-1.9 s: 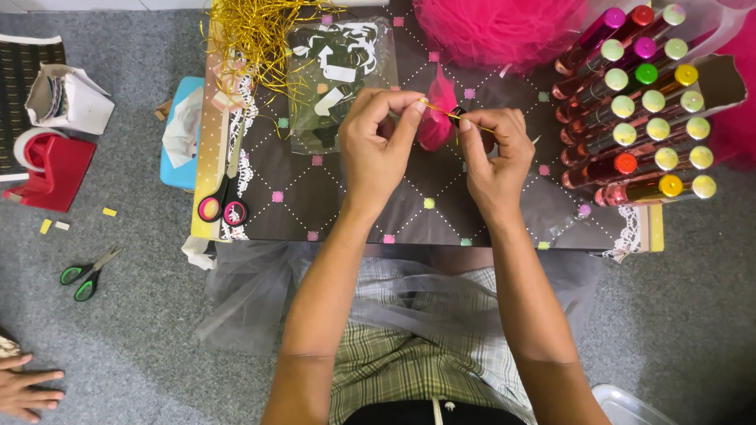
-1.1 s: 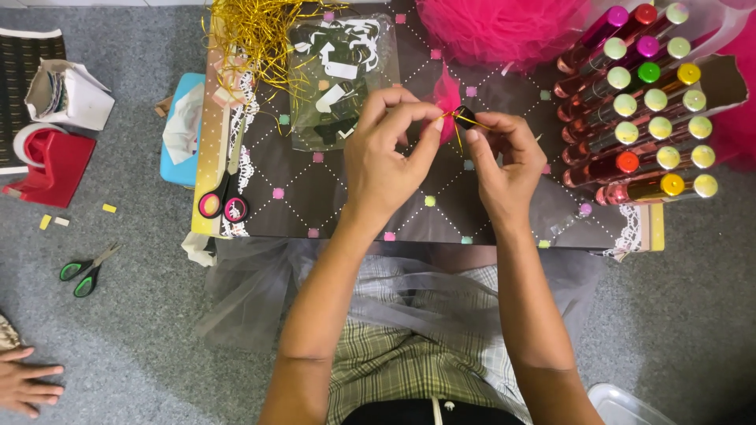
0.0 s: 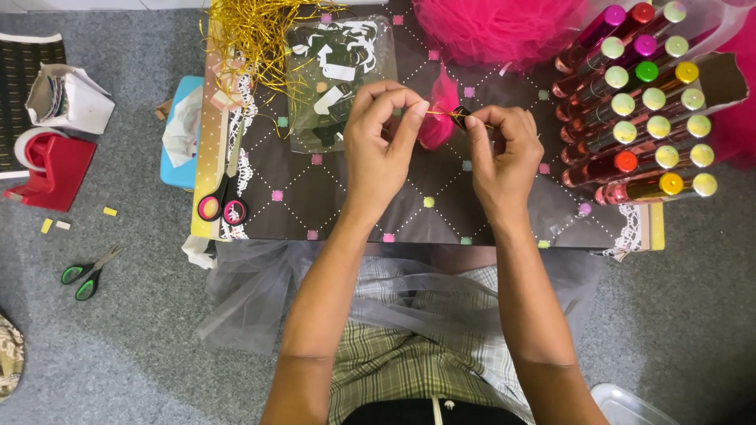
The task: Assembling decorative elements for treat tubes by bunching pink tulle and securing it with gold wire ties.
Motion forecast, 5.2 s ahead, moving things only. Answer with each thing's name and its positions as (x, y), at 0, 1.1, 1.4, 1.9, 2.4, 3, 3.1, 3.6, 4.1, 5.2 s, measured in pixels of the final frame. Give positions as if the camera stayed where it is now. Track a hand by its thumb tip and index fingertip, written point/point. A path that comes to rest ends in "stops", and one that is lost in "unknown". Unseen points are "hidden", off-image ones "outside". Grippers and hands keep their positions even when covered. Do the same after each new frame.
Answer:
left hand: (418, 103)/(420, 105) (446, 147)/(441, 142) (421, 119)/(428, 116) (419, 118)/(427, 112) (439, 135)/(429, 111) (439, 175)/(443, 149) (440, 186)/(447, 160) (451, 181)/(452, 146) (433, 159)/(406, 110) (445, 145)/(437, 113)
right hand: (470, 115)/(472, 120) (478, 145)/(487, 131) (489, 132)/(488, 127) (490, 128)/(489, 126) (469, 146)/(477, 141) (458, 168)/(463, 159) (459, 169)/(465, 161) (465, 171)/(466, 165) stops

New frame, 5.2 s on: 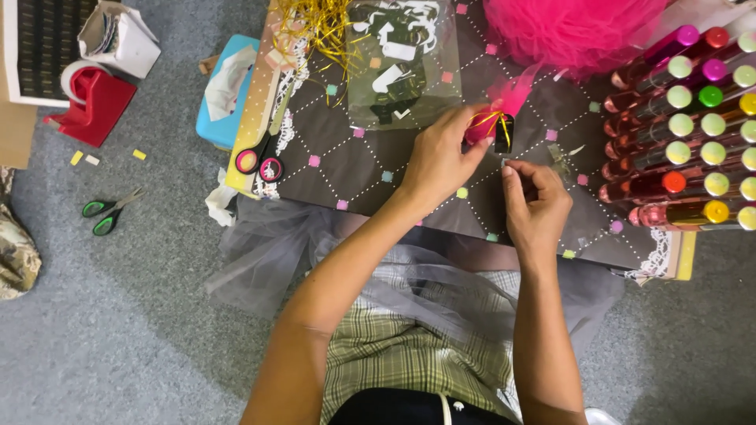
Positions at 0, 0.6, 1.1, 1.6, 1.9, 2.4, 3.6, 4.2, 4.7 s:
pink tulle-wrapped tube with gold tie and black tag: (496, 116) (455, 126) (255, 83) (234, 46) (235, 28) outside outside outside outside
fluffy stack of pink tulle: (574, 32) (574, 32) (574, 32) (574, 32) (574, 32) (574, 32) outside stops
left hand: (490, 139)/(489, 105) (455, 155)/(451, 127) (287, 115)/(266, 74) (261, 82)/(247, 49) (270, 63)/(254, 43) (341, 27)/(324, 7) outside outside (467, 2)/outside
right hand: (506, 171)/(508, 166) (505, 165)/(509, 156) (364, 140)/(365, 125) (309, 122)/(302, 95) (367, 63)/(364, 46) outside outside outside (516, 12)/outside

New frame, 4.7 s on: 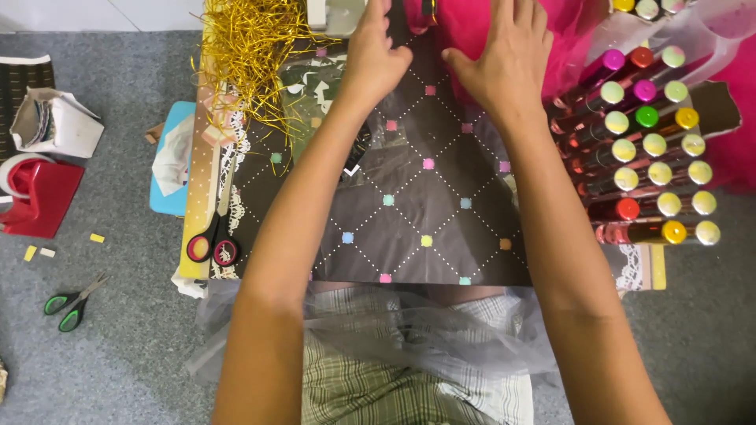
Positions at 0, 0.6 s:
fluffy stack of pink tulle: (520, 45) (507, 63)
left hand: (399, 49)/outside (420, 62)/(395, 51)
right hand: (447, 56)/outside (454, 125)/(518, 20)

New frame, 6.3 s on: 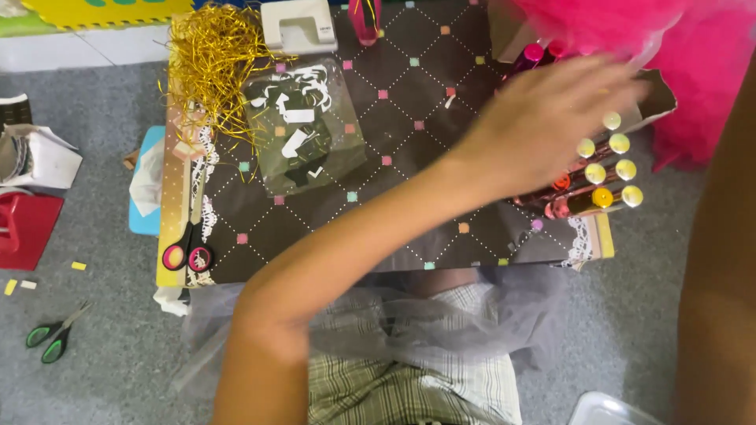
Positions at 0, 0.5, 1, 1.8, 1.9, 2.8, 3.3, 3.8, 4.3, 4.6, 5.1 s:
fluffy stack of pink tulle: (597, 21) (599, 16) (573, 73) (573, 73) (573, 73) (573, 73) (573, 73) (573, 73) (573, 73) (573, 73) hidden
pink tulle square: hidden hidden hidden (438, 193) (435, 209) (423, 194) (402, 163) (412, 148) (408, 200) (408, 197) (416, 204)
left hand: (576, 122)/(633, 92) (638, 54)/outside (447, 161)/(451, 118) (368, 208)/(361, 165) (392, 221)/(364, 164) (361, 179)/(366, 168) (388, 212)/(396, 188) (414, 176)/(413, 170) (391, 237)/(381, 186) (396, 243)/(384, 186) (391, 224)/(383, 186)

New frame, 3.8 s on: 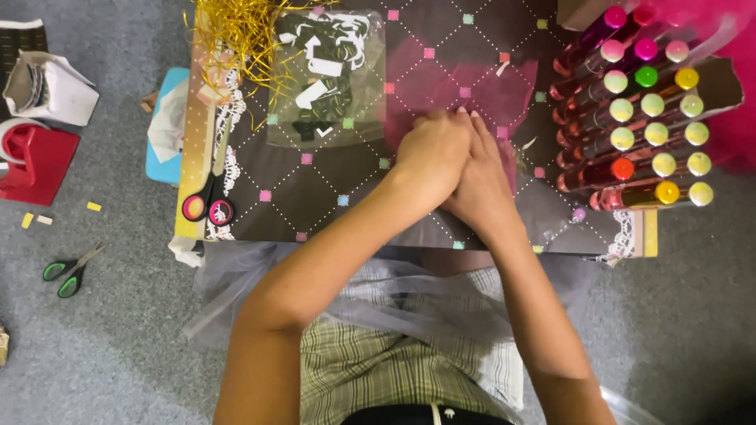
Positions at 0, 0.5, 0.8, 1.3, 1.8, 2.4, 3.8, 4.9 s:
pink tulle square: (458, 104) (447, 162) (448, 158) (455, 166) stops
tube with yellow-gold cap: (639, 196) (639, 196) (639, 196) (639, 196) (640, 197) (628, 214) (466, 159) (456, 164)
left hand: (454, 137)/(453, 130) (425, 199)/(420, 143) (430, 206)/(425, 142) (429, 185)/(425, 142) (392, 199)/(390, 163) (396, 199)/(392, 166) (442, 199)/(442, 129) (453, 182)/(467, 145)
right hand: (426, 171)/(440, 126) (433, 214)/(478, 130) (439, 192)/(476, 133) (534, 194)/(567, 173) (612, 206)/(674, 194) (615, 210)/(658, 220) (463, 166)/(490, 132) (530, 218)/(531, 190)

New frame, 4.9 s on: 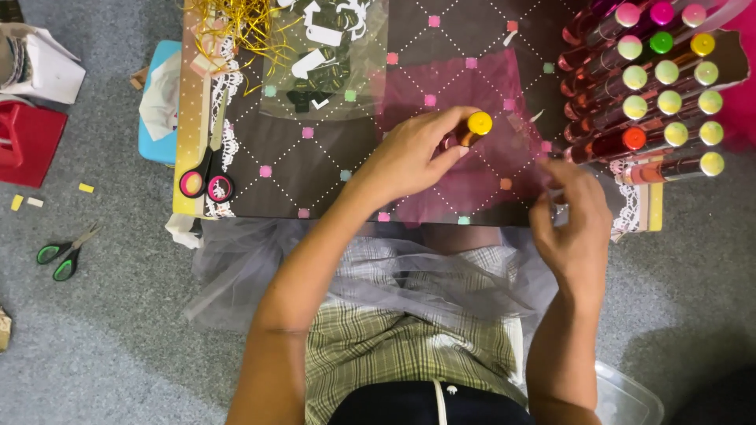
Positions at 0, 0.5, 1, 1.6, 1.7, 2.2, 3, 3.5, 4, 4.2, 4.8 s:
pink tulle square: (458, 139) (458, 139) (464, 137) (473, 141) (475, 141) (474, 141) (476, 138) (484, 124) (486, 119) (497, 112) (496, 113)
left hand: (461, 155)/(477, 115) (396, 88)/(407, 52) (390, 64)/(393, 64) (479, 110)/(494, 87) (478, 117)/(498, 95) (480, 106)/(492, 104) (492, 92)/(505, 89) (490, 90)/(516, 75) (482, 129)/(515, 66) (475, 108)/(509, 61) (466, 107)/(520, 47)
right hand: (539, 191)/(542, 160) (535, 192)/(543, 171) (570, 172)/(566, 170) (503, 128)/(507, 129) (499, 124)/(507, 123) (473, 136)/(496, 113) (463, 142)/(492, 107) (559, 110)/(538, 86) (567, 108)/(557, 78) (565, 101)/(573, 77) (480, 123)/(491, 88)

